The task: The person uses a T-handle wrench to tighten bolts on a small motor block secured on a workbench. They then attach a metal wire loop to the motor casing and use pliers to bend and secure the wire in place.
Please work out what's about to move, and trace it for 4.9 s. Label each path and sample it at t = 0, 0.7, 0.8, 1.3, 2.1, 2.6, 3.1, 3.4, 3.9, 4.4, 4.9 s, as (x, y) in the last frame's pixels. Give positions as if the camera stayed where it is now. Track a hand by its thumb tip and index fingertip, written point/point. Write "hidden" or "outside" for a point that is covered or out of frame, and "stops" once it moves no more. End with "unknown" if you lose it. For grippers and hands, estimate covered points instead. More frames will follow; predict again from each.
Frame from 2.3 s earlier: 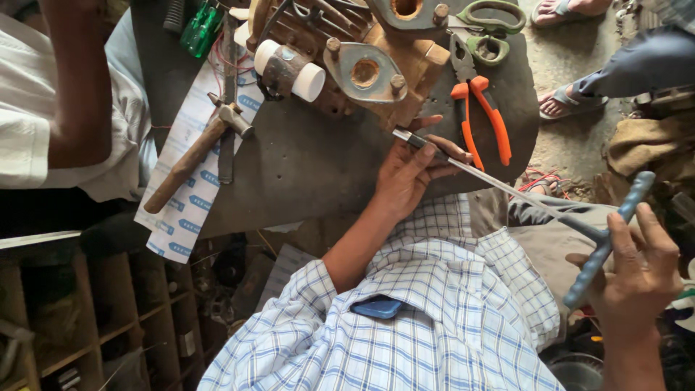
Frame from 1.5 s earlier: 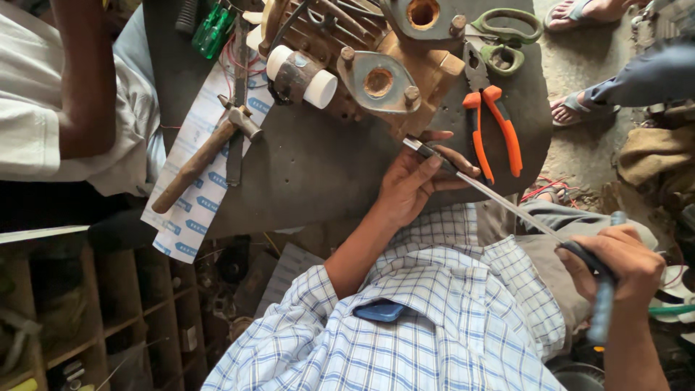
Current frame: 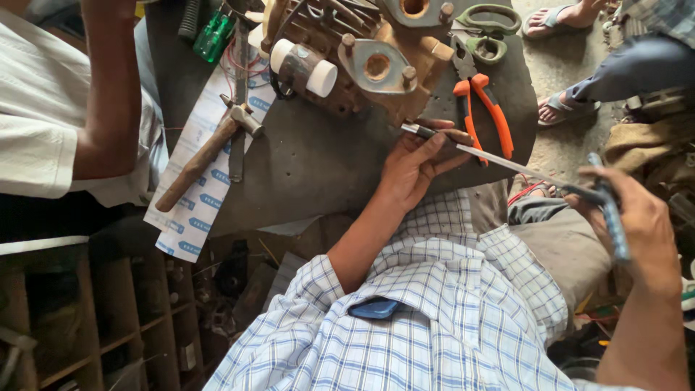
T-handle socket wrench with blue-grey grip: (516, 167) (522, 142) (523, 153) (526, 184) (520, 185) (522, 183) (519, 189) (513, 186) (511, 188) (514, 193) (515, 195)
left hand: (438, 135)/(448, 126) (444, 125)/(464, 116) (447, 133)/(464, 120) (441, 143)/(452, 118) (440, 143)/(451, 114) (434, 144)/(449, 116) (432, 138)/(447, 125) (432, 140)/(443, 129) (434, 138)/(444, 129) (459, 73)/(456, 2) (448, 49)/outside
right hand: (575, 203)/(591, 172) (616, 156)/(603, 141) (608, 167)/(604, 154) (587, 225)/(606, 245) (571, 227)/(555, 221) (565, 218)/(563, 203) (578, 221)/(572, 203) (580, 225)/(575, 207) (573, 227)/(568, 210) (578, 234)/(571, 214) (584, 235)/(573, 215)

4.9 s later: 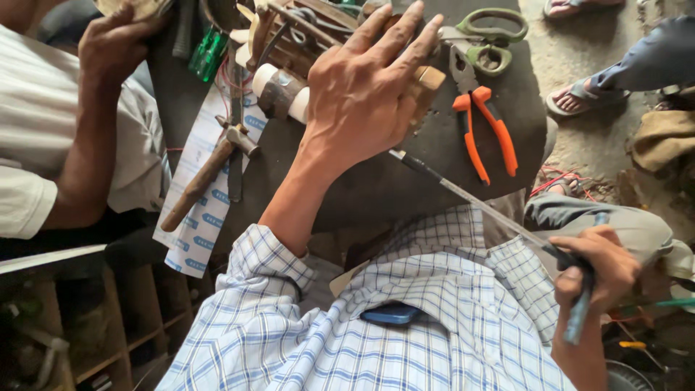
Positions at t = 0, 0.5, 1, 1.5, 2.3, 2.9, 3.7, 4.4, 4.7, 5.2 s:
T-handle socket wrench with blue-grey grip: (497, 216) (495, 221) (526, 217) (534, 160) (536, 153) (538, 156) (534, 157) (537, 156) (543, 154) (535, 156)
left hand: (407, 82)/(432, 20) (405, 172)/(409, 156) (438, 152)/(447, 134) (458, 105)/(458, 77) (457, 105)/(451, 72) (453, 104)/(444, 69) stops
right hand: (566, 261)/(559, 237) (554, 260)/(552, 232) (575, 261)/(582, 239) (580, 207)/(587, 180) (595, 193)/(587, 170) (661, 197)/(622, 169) (631, 204)/(611, 217) (663, 194)/(617, 213) (640, 209)/(673, 186) (656, 210)/(670, 194)

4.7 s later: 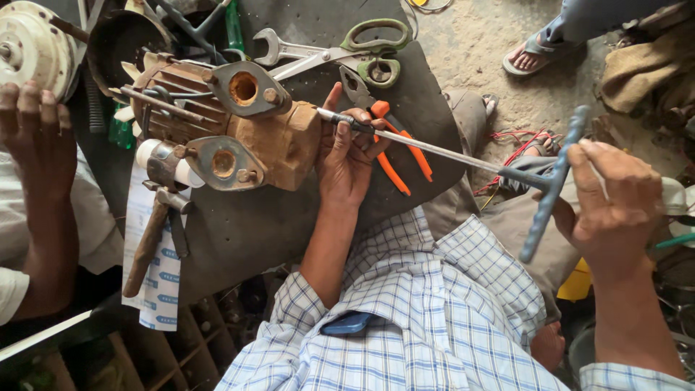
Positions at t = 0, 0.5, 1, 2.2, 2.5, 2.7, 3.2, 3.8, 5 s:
T-handle socket wrench with blue-grey grip: (445, 153) (445, 153) (443, 152) (445, 146) (443, 162) (443, 153) (458, 141) (448, 150) (456, 150)
left hand: (344, 124)/(337, 86) (345, 124)/(339, 87) (348, 124)/(340, 85) (354, 125)/(348, 91) (353, 128)/(350, 97) (355, 126)/(358, 103) (363, 126)/(359, 95) (357, 129)/(333, 82) (275, 148)/(242, 63)
right hand: (547, 188)/(577, 157) (564, 186)/(583, 161) (523, 198)/(545, 160) (508, 176)/(505, 154) (514, 198)/(522, 178) (509, 188)/(510, 172) (537, 165)/(543, 145) (519, 182)/(518, 164) (512, 173)/(507, 151)

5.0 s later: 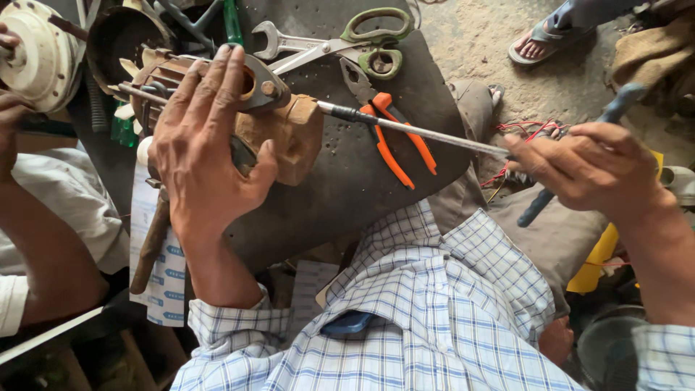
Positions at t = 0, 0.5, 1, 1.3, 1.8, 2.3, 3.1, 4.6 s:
T-handle socket wrench with blue-grey grip: (456, 141) (458, 139) (448, 142) (462, 172) (433, 177) (426, 172) (431, 173) (441, 185)
left hand: (268, 141)/(231, 53) (253, 134)/(224, 54) (256, 153)/(212, 77) (304, 230)/(305, 210) (351, 191)/(355, 171) (323, 190)/(347, 172) (266, 179)/(230, 140) (333, 151)/(342, 112)
right hand: (514, 163)/(509, 140) (515, 163)/(525, 144) (518, 159)/(510, 148) (524, 189)/(518, 179) (486, 198)/(480, 184) (474, 197)/(474, 179) (475, 191)/(480, 182) (508, 215)/(518, 197)

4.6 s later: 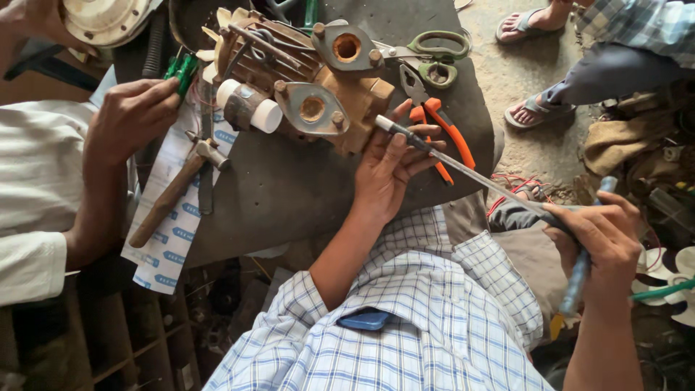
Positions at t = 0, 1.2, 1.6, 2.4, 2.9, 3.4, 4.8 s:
T-handle socket wrench with blue-grey grip: (489, 185) (490, 178) (486, 176) (492, 202) (455, 218) (453, 213) (456, 219)
left hand: (399, 134)/(409, 105) (408, 141)/(406, 104) (409, 140)/(406, 102) (422, 161)/(429, 134) (390, 183)/(390, 146) (387, 181)/(386, 143) (347, 154)/(326, 107)
right hand: (541, 222)/(552, 208) (533, 207)/(543, 199) (532, 212)/(548, 202) (544, 242)/(557, 231) (499, 251)/(505, 235) (500, 245)/(504, 228) (500, 253)/(509, 237)

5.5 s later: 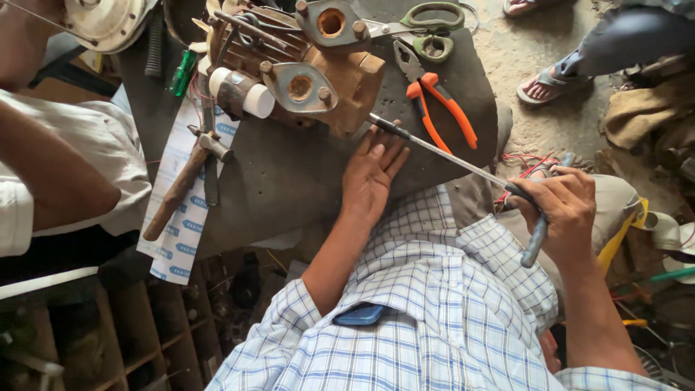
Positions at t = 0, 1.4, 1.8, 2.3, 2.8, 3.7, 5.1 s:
T-handle socket wrench with blue-grey grip: (465, 165) (465, 162) (465, 164) (478, 155) (488, 158) (475, 150) (490, 137)
left hand: (380, 150)/(379, 123) (324, 155)/(366, 119) (356, 145)/(367, 122) (381, 126)/(378, 115) (403, 117)/(400, 91) (384, 114)/(390, 87) (416, 100)/(415, 75)
right hand: (508, 195)/(517, 182) (506, 178)/(510, 172) (503, 185)/(510, 172) (525, 184)/(531, 162) (543, 196)/(553, 181) (531, 185)/(539, 171) (542, 174)/(552, 154)

